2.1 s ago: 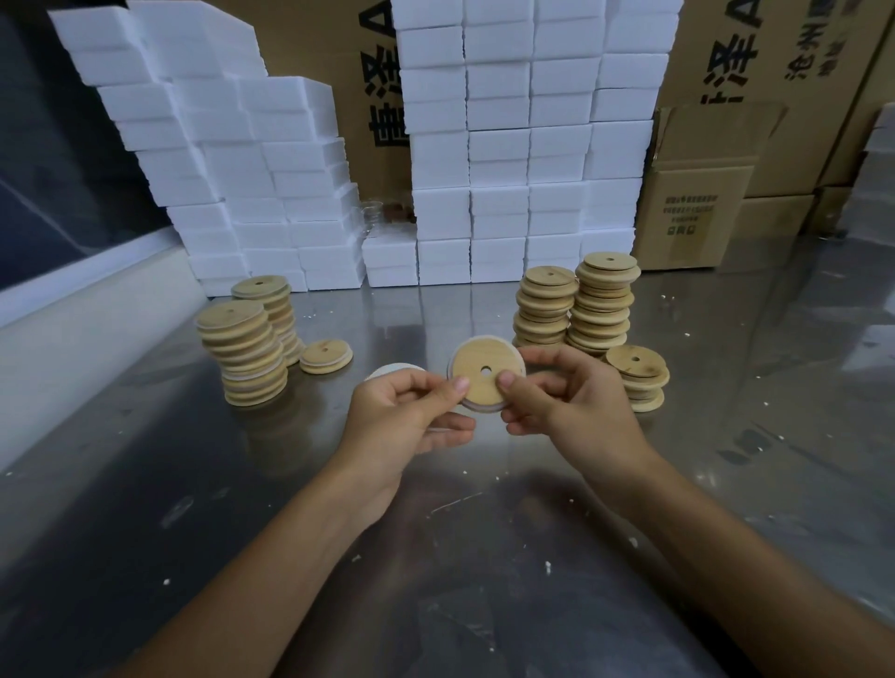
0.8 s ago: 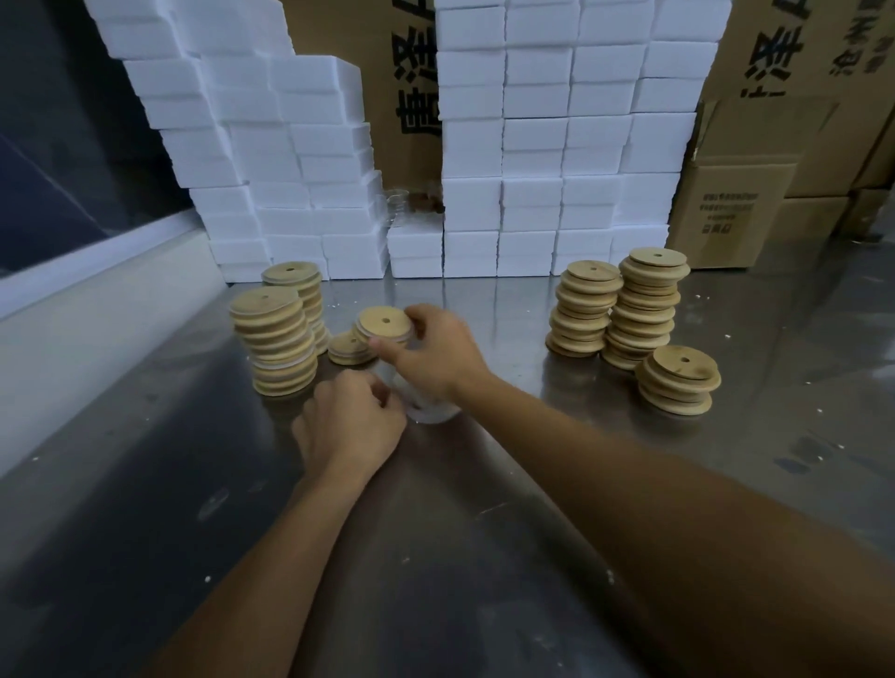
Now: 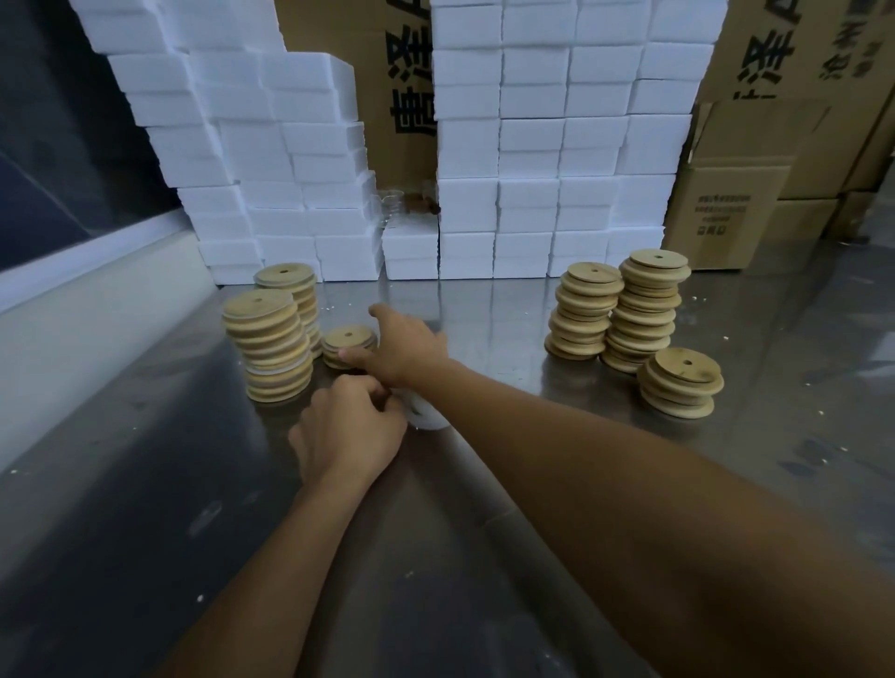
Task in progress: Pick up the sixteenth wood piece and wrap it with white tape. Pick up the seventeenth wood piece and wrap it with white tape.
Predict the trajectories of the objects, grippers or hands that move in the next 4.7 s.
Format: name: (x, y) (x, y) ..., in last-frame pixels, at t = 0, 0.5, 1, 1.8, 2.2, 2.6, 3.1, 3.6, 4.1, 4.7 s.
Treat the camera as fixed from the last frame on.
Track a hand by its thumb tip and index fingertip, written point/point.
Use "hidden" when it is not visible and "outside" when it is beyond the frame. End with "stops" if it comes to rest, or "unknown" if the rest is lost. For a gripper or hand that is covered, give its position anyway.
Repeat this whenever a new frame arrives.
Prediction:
round wooden lid: (687, 368) (687, 368) (682, 366) (614, 388) (569, 400) (566, 399) (562, 396) (537, 388) (530, 382) (542, 398)
translucent white ring: hidden (436, 389) (435, 390) (446, 356) (490, 355) (506, 376) (509, 373) (515, 378) (522, 385) (535, 396)
left hand: (390, 389)/(390, 401) (449, 404)/(433, 378) (447, 426)/(432, 403) (453, 363)/(444, 359) (463, 317)/(487, 340) (484, 336)/(501, 373) (504, 360)/(509, 394) (510, 375)/(502, 372) (500, 377)/(494, 370) (515, 390)/(507, 380)
right hand: (336, 348)/(370, 314) (501, 326)/(504, 319) (652, 368)/(653, 358) (554, 375)/(561, 384) (555, 368)/(535, 392) (541, 373)/(533, 389) (536, 379)/(540, 392) (543, 385)/(550, 396) (549, 391)/(557, 376) (556, 371)/(562, 380)

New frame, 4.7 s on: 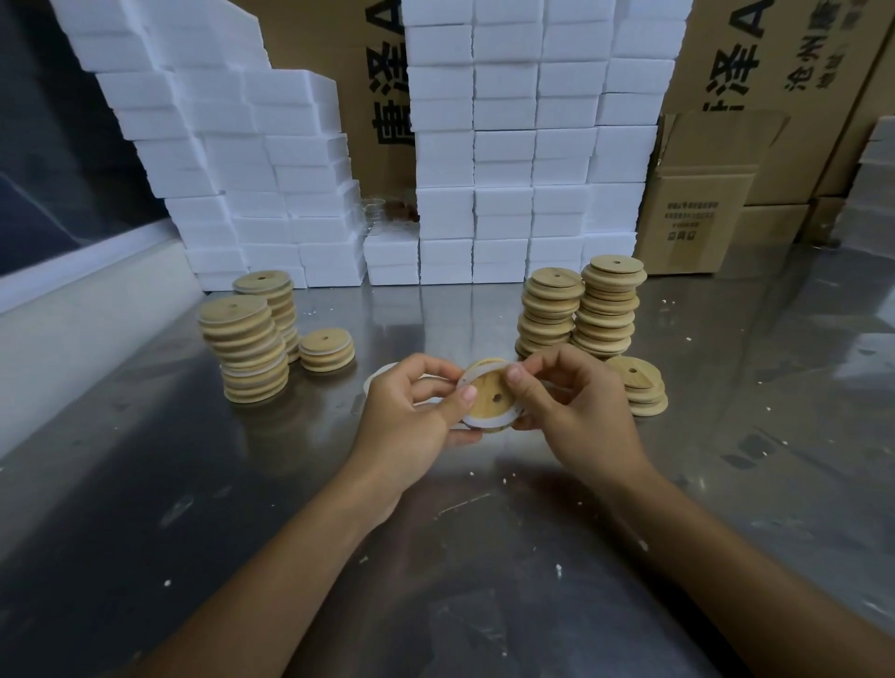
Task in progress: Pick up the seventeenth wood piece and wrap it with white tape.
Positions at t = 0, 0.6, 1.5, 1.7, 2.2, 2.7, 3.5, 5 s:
round wooden lid: (494, 396) (481, 397) (483, 399) (485, 397) (487, 396) (486, 399) (472, 399) (476, 394)
left hand: (471, 389)/(463, 379) (463, 373)/(457, 375) (447, 375)/(450, 387) (448, 378)/(452, 388) (453, 379)/(456, 387) (455, 385)/(465, 384) (466, 372)/(474, 361) (461, 385)/(453, 380)
right hand: (508, 370)/(515, 379) (503, 374)/(507, 380) (511, 386)/(514, 393) (510, 384)/(515, 391) (515, 385)/(517, 393) (515, 385)/(518, 394) (500, 390)/(505, 401) (509, 378)/(504, 378)

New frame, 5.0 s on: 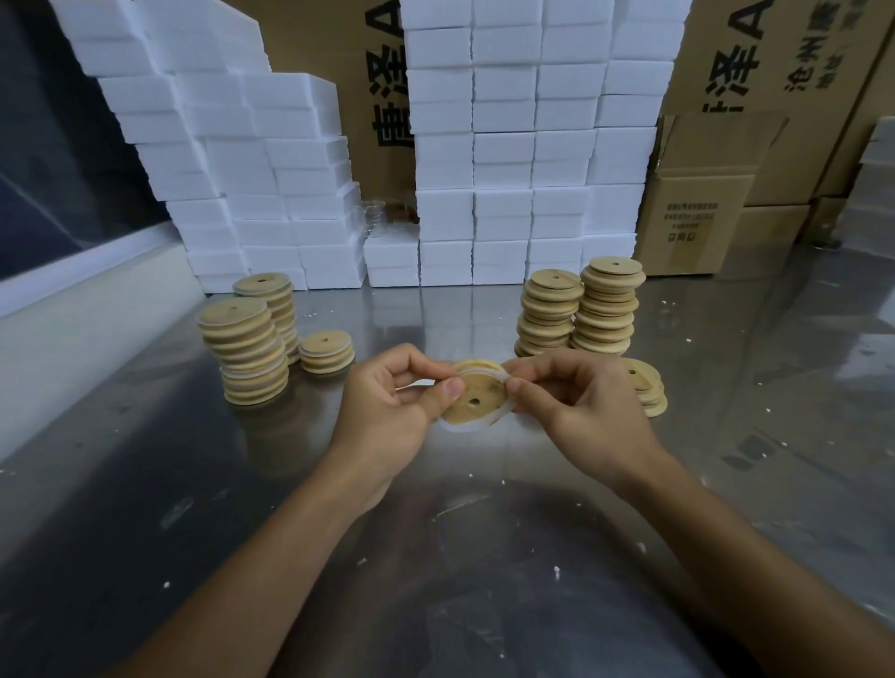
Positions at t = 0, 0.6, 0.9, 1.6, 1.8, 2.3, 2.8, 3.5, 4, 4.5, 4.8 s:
left hand: (459, 387)/(451, 382) (459, 384)/(443, 381) (473, 388)/(465, 379) (467, 380)/(457, 379) (470, 379)/(458, 379) (451, 382)/(442, 372) (457, 386)/(451, 371) (459, 374)/(455, 377) (476, 385)/(459, 371) (463, 374)/(440, 373) (476, 372)/(478, 359)

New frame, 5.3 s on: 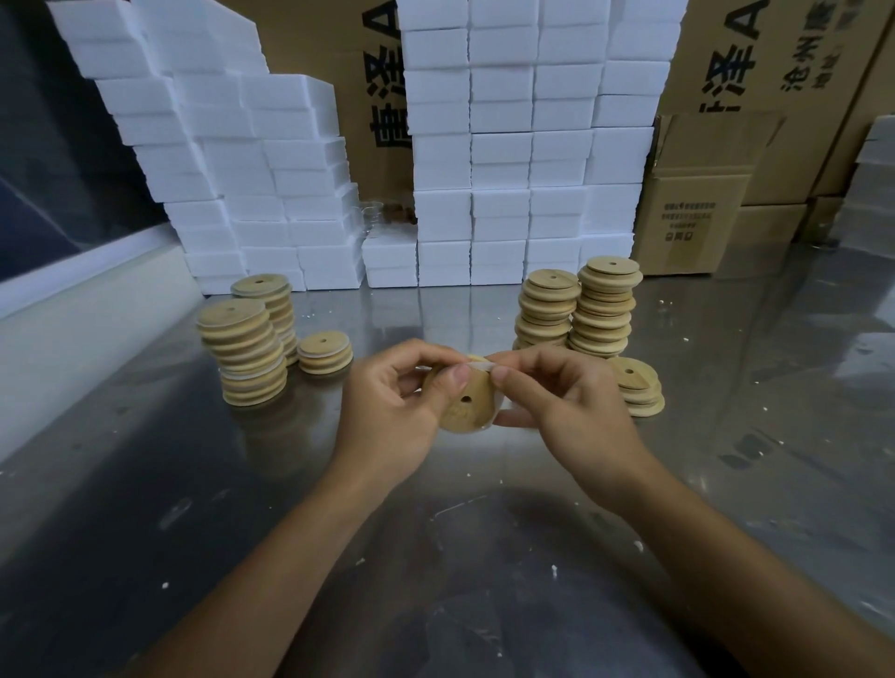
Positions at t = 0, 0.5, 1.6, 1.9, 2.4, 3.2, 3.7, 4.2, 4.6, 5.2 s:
round wooden lid: (467, 397) (465, 400) (472, 398) (471, 401) (470, 391) (472, 393) (474, 394) (485, 390) (467, 379) (475, 390)
left hand: (464, 365)/(471, 358) (467, 375)/(450, 372) (467, 380)/(477, 369) (466, 383)/(472, 371) (450, 375)/(447, 368) (454, 379)/(459, 370) (461, 380)/(465, 371) (458, 381)/(449, 387) (439, 368)/(438, 373) (443, 377)/(443, 385)
right hand: (496, 372)/(487, 375) (500, 380)/(490, 378) (499, 379)/(495, 382) (499, 386)/(495, 388) (501, 376)/(502, 383) (492, 379)/(496, 377) (489, 382)/(494, 372) (502, 369)/(509, 362) (460, 423)/(486, 349) (461, 412)/(481, 373)

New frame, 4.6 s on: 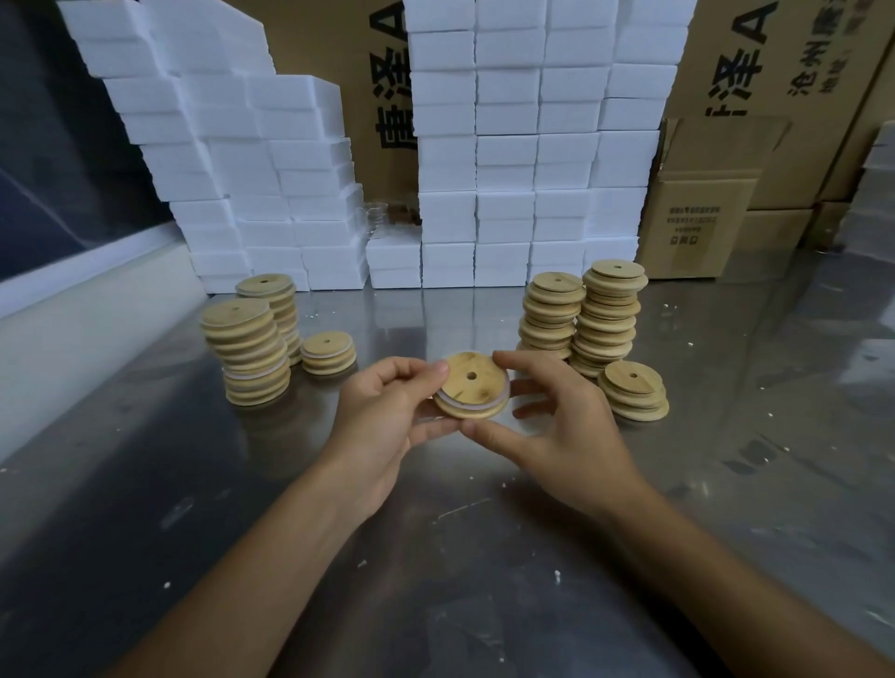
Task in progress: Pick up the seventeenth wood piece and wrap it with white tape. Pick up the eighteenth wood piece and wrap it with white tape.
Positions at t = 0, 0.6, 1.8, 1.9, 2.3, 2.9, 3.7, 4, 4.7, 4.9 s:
round wooden lid: (471, 382) (480, 392) (325, 333) (322, 329) (316, 334) (326, 333) stops
round wooden lid: (633, 380) (633, 380) (633, 380) (633, 380) (633, 380) (625, 376) (613, 369) (557, 371) (470, 408) (482, 408)
translucent white ring: hidden hidden hidden hidden hidden (407, 393) (395, 376) (448, 393) (465, 415) (482, 411)
left hand: (443, 370)/(442, 375) (447, 379)/(446, 387) (421, 402)/(401, 393) (421, 402)/(403, 388) (423, 401)/(403, 394) (411, 401)/(399, 378) (403, 376)/(391, 386) (429, 353)/(444, 378) (458, 369)/(469, 383) (466, 372)/(476, 383)
right hand: (464, 425)/(490, 351) (465, 415)/(485, 375) (320, 338)/(331, 322) (318, 333)/(331, 321) (337, 343)/(335, 316) (565, 361)/(566, 354) (584, 379)/(604, 365) (527, 381)/(557, 353) (481, 402)/(469, 398) (489, 392)/(484, 382)

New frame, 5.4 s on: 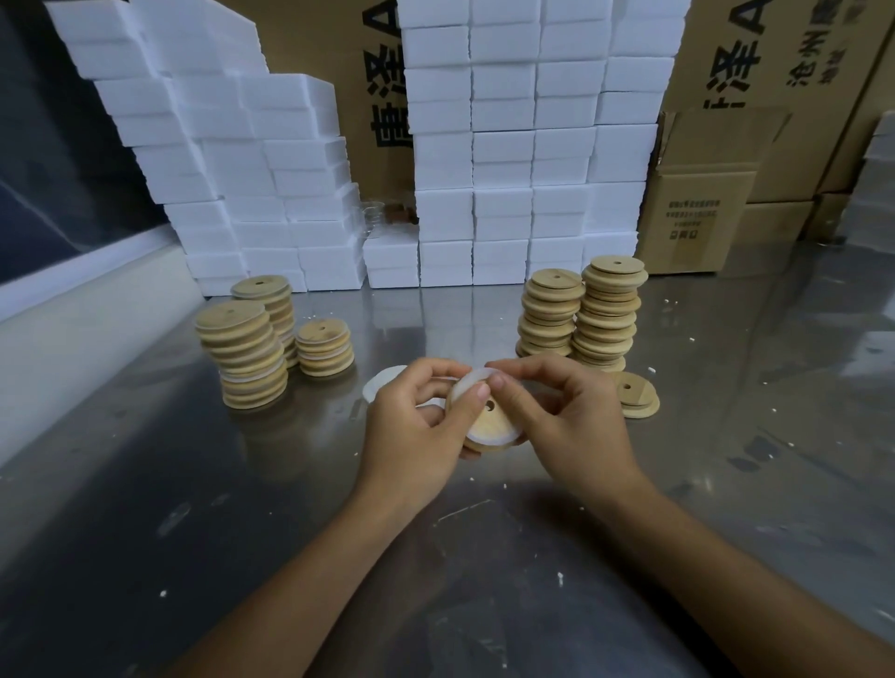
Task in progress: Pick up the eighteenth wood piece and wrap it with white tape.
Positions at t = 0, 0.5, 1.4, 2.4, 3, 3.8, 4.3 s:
round wooden lid: (489, 411) (482, 416) (470, 421) (454, 394) (477, 411) (464, 397) (471, 395)
translucent white ring: (488, 407) (483, 413) (475, 420) (453, 396) (476, 410) (463, 400) (470, 399)
left hand: (484, 383)/(473, 375) (472, 375)/(469, 379) (467, 390)/(481, 379) (437, 369)/(442, 358) (465, 399)/(475, 383) (445, 380)/(451, 369) (441, 383)/(444, 374)
right hand: (495, 378)/(491, 368) (498, 373)/(489, 370) (500, 409)/(492, 404) (482, 392)/(484, 397) (487, 402)/(486, 396) (497, 391)/(496, 392) (500, 391)/(502, 402)

